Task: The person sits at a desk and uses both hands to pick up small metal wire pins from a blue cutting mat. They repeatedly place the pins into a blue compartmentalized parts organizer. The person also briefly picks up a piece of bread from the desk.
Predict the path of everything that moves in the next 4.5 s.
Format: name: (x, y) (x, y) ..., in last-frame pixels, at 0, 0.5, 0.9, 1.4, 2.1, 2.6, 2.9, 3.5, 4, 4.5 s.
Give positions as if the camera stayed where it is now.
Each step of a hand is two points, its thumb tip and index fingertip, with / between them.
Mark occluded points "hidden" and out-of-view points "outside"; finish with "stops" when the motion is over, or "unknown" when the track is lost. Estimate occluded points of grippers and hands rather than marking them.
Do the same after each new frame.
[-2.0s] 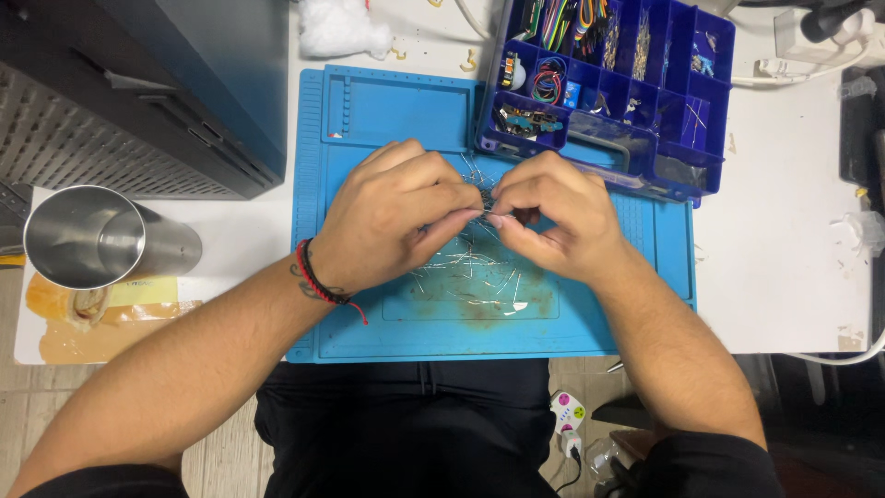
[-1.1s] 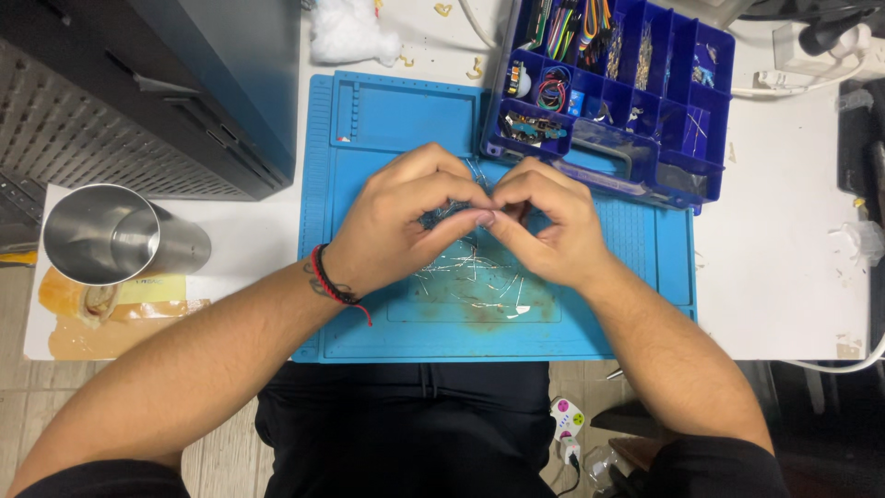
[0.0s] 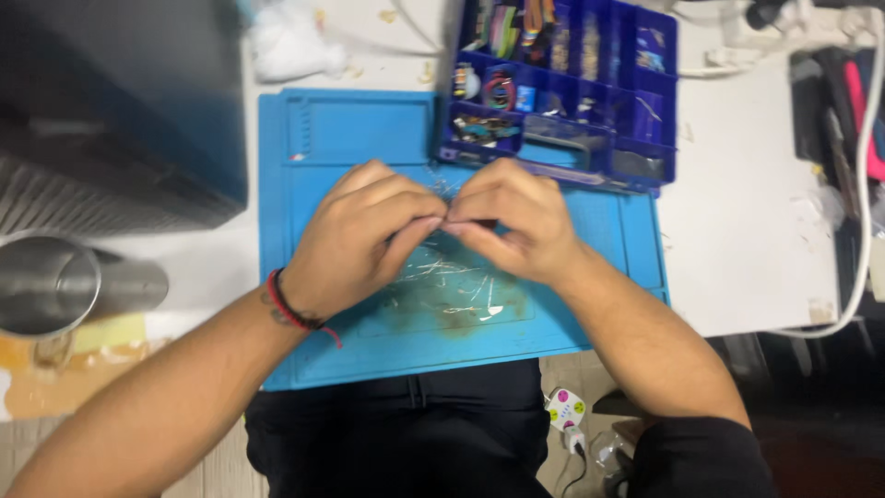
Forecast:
left hand: (439, 220)/(450, 214) (441, 217)/(446, 189) (444, 221)/(440, 200) (430, 194)/(387, 219) (383, 200)/(415, 169) (409, 215)/(409, 209) (402, 212)/(405, 209) (422, 208)/(422, 196) (419, 195)/(419, 187) (432, 210)/(431, 198)
right hand: (446, 223)/(445, 220) (505, 176)/(514, 183) (613, 41)/(622, 18) (549, 90)/(560, 53) (459, 229)/(456, 213) (454, 193)/(455, 203) (455, 193)/(464, 209) (454, 190)/(458, 187) (468, 193)/(472, 188) (666, 96)/(669, 97)

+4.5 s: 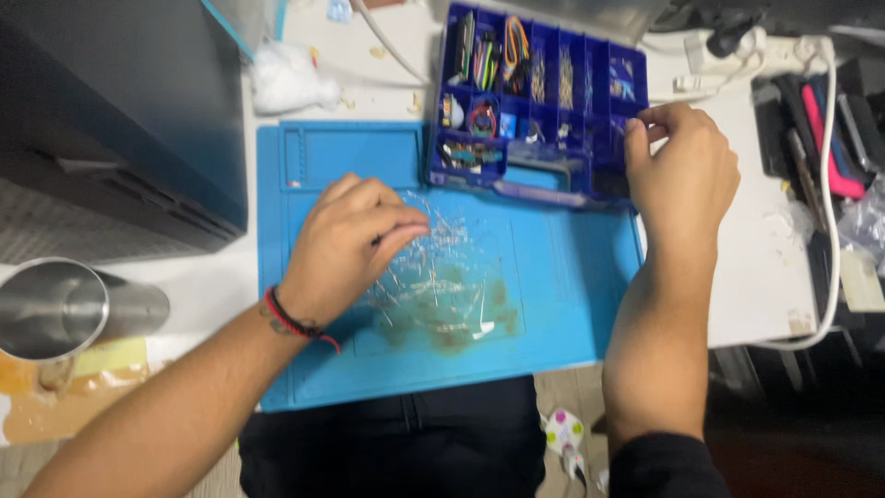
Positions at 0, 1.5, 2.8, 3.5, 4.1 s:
right hand: (639, 124)/(642, 125) (437, 226)/(437, 217) (437, 221)/(441, 223) (437, 226)/(435, 232) (441, 228)/(440, 232)

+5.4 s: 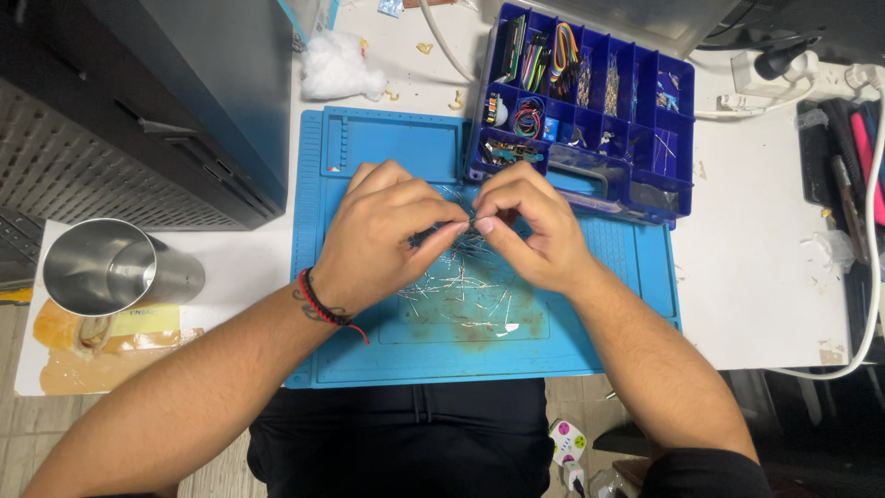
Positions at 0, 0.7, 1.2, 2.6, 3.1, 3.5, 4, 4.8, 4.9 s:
small metal wire pin: (473, 220) (678, 80) hidden hidden hidden hidden hidden hidden hidden
left hand: (461, 222)/(465, 220) (456, 224)/(453, 227) (418, 223)/(453, 206) (460, 230)/(461, 222) (458, 230)/(462, 224) (457, 229)/(464, 225) (464, 225)/(462, 200) (474, 239)/(485, 186) (473, 240)/(496, 195)
right hand: (477, 216)/(477, 218) (681, 83)/(692, 72) (665, 88)/(693, 47) (479, 218)/(474, 219) (485, 213)/(480, 219) (482, 221)/(482, 224) (640, 113)/(647, 117) (552, 179)/(564, 155) (501, 276)/(509, 192)

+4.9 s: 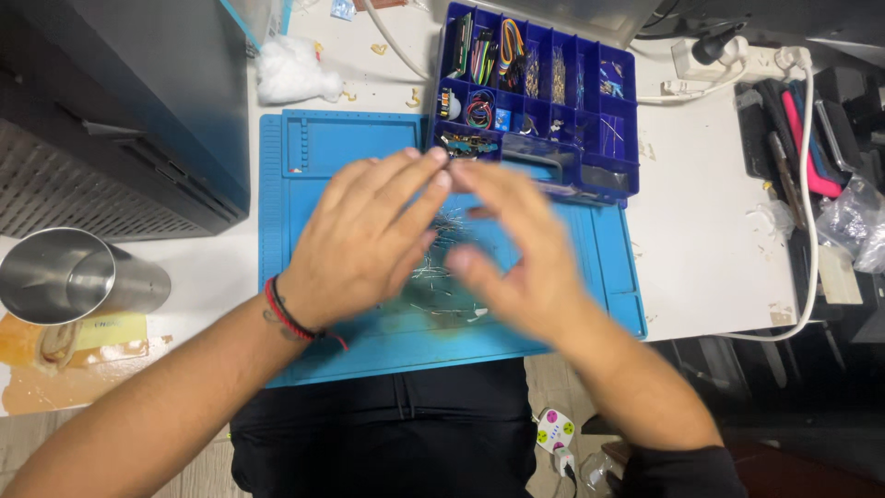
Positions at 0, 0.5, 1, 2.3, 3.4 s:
piece of bread: (36, 339) (36, 339) (36, 339) (36, 339) (1, 321)
left hand: (431, 226)/(446, 179) (334, 412)/(375, 241) (377, 281)/(364, 250) (377, 282)/(369, 259) (46, 331)/outside
right hand: (453, 255)/(455, 174) (390, 420)/(368, 314) (485, 213)/(490, 207) (548, 119)/(550, 89) (544, 117)/(542, 88)

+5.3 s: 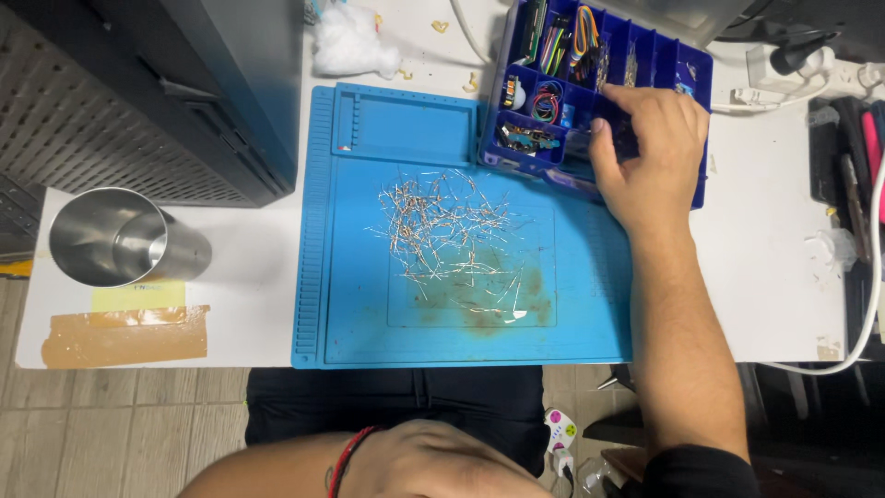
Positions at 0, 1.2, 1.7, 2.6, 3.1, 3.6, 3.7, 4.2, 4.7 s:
piece of bread: hidden (176, 467) (57, 286) (66, 284) (66, 284) (66, 284) (66, 284) (66, 284) hidden
small metal wire pin: hidden hidden hidden hidden hidden (479, 221) (484, 219) (492, 197) hidden
right hand: (602, 122)/(605, 94) (601, 125)/(604, 99) (598, 125)/(603, 99) (497, 230)/(489, 217) (483, 242)/(492, 241) (490, 222)/(492, 221) (491, 217)/(493, 215) (510, 195)/(511, 193) (668, 84)/(680, 79)

